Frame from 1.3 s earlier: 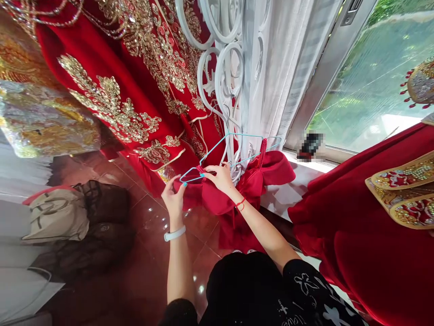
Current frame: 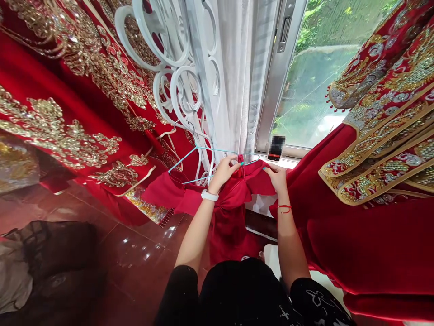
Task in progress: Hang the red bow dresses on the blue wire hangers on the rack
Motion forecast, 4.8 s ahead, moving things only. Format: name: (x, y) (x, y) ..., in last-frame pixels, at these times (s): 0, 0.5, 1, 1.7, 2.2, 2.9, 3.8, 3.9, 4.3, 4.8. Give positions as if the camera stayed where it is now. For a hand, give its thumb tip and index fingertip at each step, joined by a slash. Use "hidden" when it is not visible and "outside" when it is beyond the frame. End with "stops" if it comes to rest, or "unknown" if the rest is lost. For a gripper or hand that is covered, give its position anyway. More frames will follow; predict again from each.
red bow dress: (227, 201) (231, 200) (230, 202) (223, 203) (213, 212) (217, 212) (214, 208) (213, 208) (217, 226) (220, 227)
left hand: (240, 165)/(241, 159) (241, 164)/(241, 169) (236, 166)/(239, 161) (205, 180)/(207, 176) (166, 181)/(160, 173) (163, 181)/(161, 174) (137, 188)/(138, 177) (136, 194)/(137, 182) (161, 214)/(164, 208) (161, 221)/(164, 217)
right hand: (263, 168)/(260, 166) (264, 157)/(258, 158) (245, 156)/(240, 155) (254, 173)/(257, 162) (240, 158)/(234, 151) (238, 162)/(238, 155) (255, 149)/(245, 148) (255, 152)/(246, 154) (254, 180)/(250, 182) (256, 183)/(256, 184)

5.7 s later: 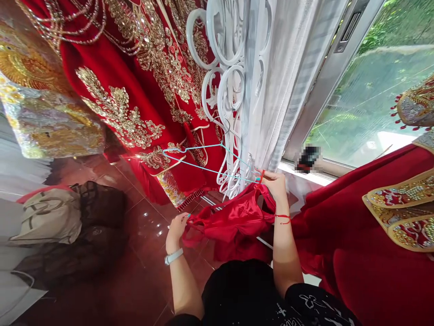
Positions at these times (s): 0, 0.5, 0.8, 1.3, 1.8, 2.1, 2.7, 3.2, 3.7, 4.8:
blue wire hanger: (218, 159) (217, 165) (226, 165) (235, 162) (234, 162) (233, 163) (229, 161) (229, 160) (231, 159) (235, 160)
left hand: (189, 217)/(191, 220) (187, 207)/(189, 207) (180, 193)/(178, 190) (198, 170)/(199, 167) (189, 171)/(190, 170) (190, 178)/(191, 176) (199, 195)/(199, 185) (188, 209)/(188, 209) (190, 175)/(194, 173) (204, 174)/(204, 174)
right hand: (255, 177)/(256, 173) (257, 176)/(258, 172) (269, 171)/(265, 167) (272, 159)/(273, 161) (272, 157)/(274, 160) (273, 157)/(274, 159) (211, 181)/(208, 170) (205, 183)/(203, 183) (207, 185)/(205, 186) (276, 198)/(278, 198)

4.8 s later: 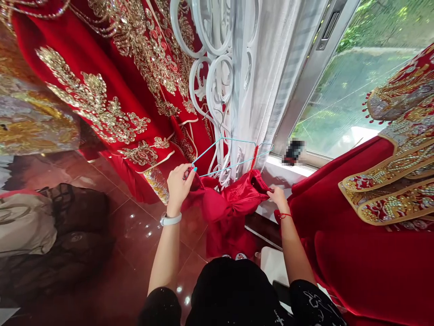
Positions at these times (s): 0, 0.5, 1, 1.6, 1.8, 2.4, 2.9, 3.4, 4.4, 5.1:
red bow dress: (229, 208) (235, 208) (236, 205) (229, 206) (230, 198) (229, 205) (230, 197) (230, 203) (237, 199) (233, 201)
left hand: (195, 169)/(195, 169) (195, 168)/(195, 169) (197, 168)/(198, 169) (184, 189)/(178, 181) (176, 187)/(172, 182) (195, 176)/(193, 163) (190, 169)/(190, 161) (194, 167)/(193, 162) (260, 164)/(257, 164) (248, 170)/(249, 165)
right hand: (265, 189)/(267, 190) (287, 161)/(285, 159) (265, 152)/(263, 153) (192, 175)/(188, 165) (189, 173)/(188, 173) (226, 171)/(220, 166) (200, 182)/(182, 171) (226, 177)/(215, 170) (282, 154)/(279, 154) (272, 165)/(268, 160)

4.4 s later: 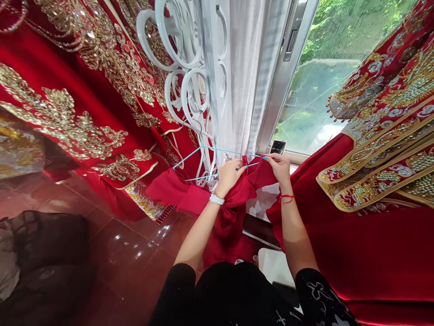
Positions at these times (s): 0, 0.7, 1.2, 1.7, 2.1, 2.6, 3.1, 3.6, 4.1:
red bow dress: (227, 205) (223, 207) (216, 208) (216, 208) (216, 213) (216, 208) (216, 209) (217, 209) (214, 204)
blue wire hanger: (209, 163) (204, 163) (201, 161) (201, 161) (201, 161) (202, 161) (201, 164) (202, 166) (201, 169)
left hand: (245, 168)/(243, 168) (234, 174)/(234, 169) (237, 230)/(235, 214) (229, 259)/(234, 249) (187, 225)/(183, 216) (171, 180)/(164, 168) (172, 182)/(164, 170) (167, 182)/(161, 172) (148, 181)/(148, 172)
right hand: (264, 156)/(261, 156) (255, 167)/(251, 163) (261, 195)/(256, 193) (266, 199)/(261, 196) (244, 175)/(251, 159) (235, 156)/(234, 146) (238, 155)/(236, 149) (241, 152)/(234, 151) (241, 146)/(230, 144)

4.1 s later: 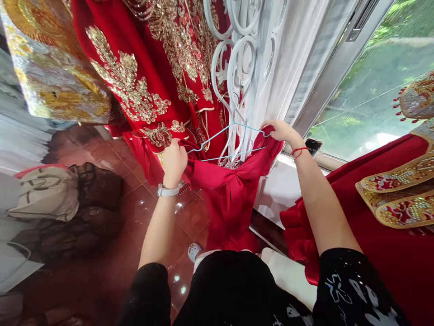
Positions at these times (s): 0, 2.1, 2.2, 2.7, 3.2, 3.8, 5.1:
red bow dress: (231, 188) (229, 218) (229, 218) (229, 207) (230, 206) (232, 208) (238, 198)
left hand: (180, 149)/(180, 142) (177, 187)/(178, 180) (177, 188)/(178, 180) (174, 191)/(177, 184) (184, 199)/(189, 197) (183, 194)/(186, 194) (210, 188)/(210, 185)
right hand: (271, 136)/(259, 132) (285, 180)/(283, 188) (288, 179)/(283, 184) (266, 158)/(265, 155) (256, 152)/(254, 153) (263, 151)/(265, 148) (209, 164)/(205, 152)

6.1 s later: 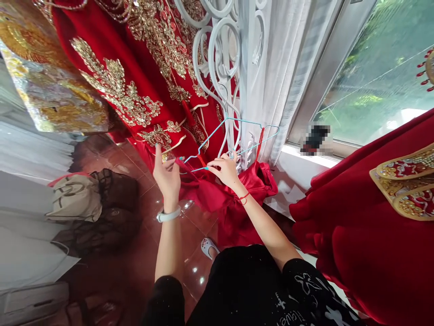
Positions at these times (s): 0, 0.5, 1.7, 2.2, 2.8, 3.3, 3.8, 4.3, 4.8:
red bow dress: (232, 199) (232, 194) (237, 195) (243, 194) (244, 191) (237, 189) stops
blue wire hanger: (227, 141) (227, 137) (230, 134) (232, 136) (229, 130) (227, 130) (226, 135) stops
left hand: (180, 161)/(160, 146) (196, 168)/(190, 150) (201, 156)/(202, 158) (201, 155)/(201, 157) (203, 156)/(203, 158) (201, 156)/(202, 157) (197, 174)/(184, 166) (201, 156)/(192, 134) (206, 154)/(206, 151)
right hand: (206, 166)/(205, 169) (208, 166)/(207, 168) (273, 176)/(279, 167) (302, 157)/(302, 157) (280, 130)/(284, 126) (272, 141)/(271, 130) (199, 158)/(196, 154) (203, 160)/(199, 162) (221, 160)/(211, 158)

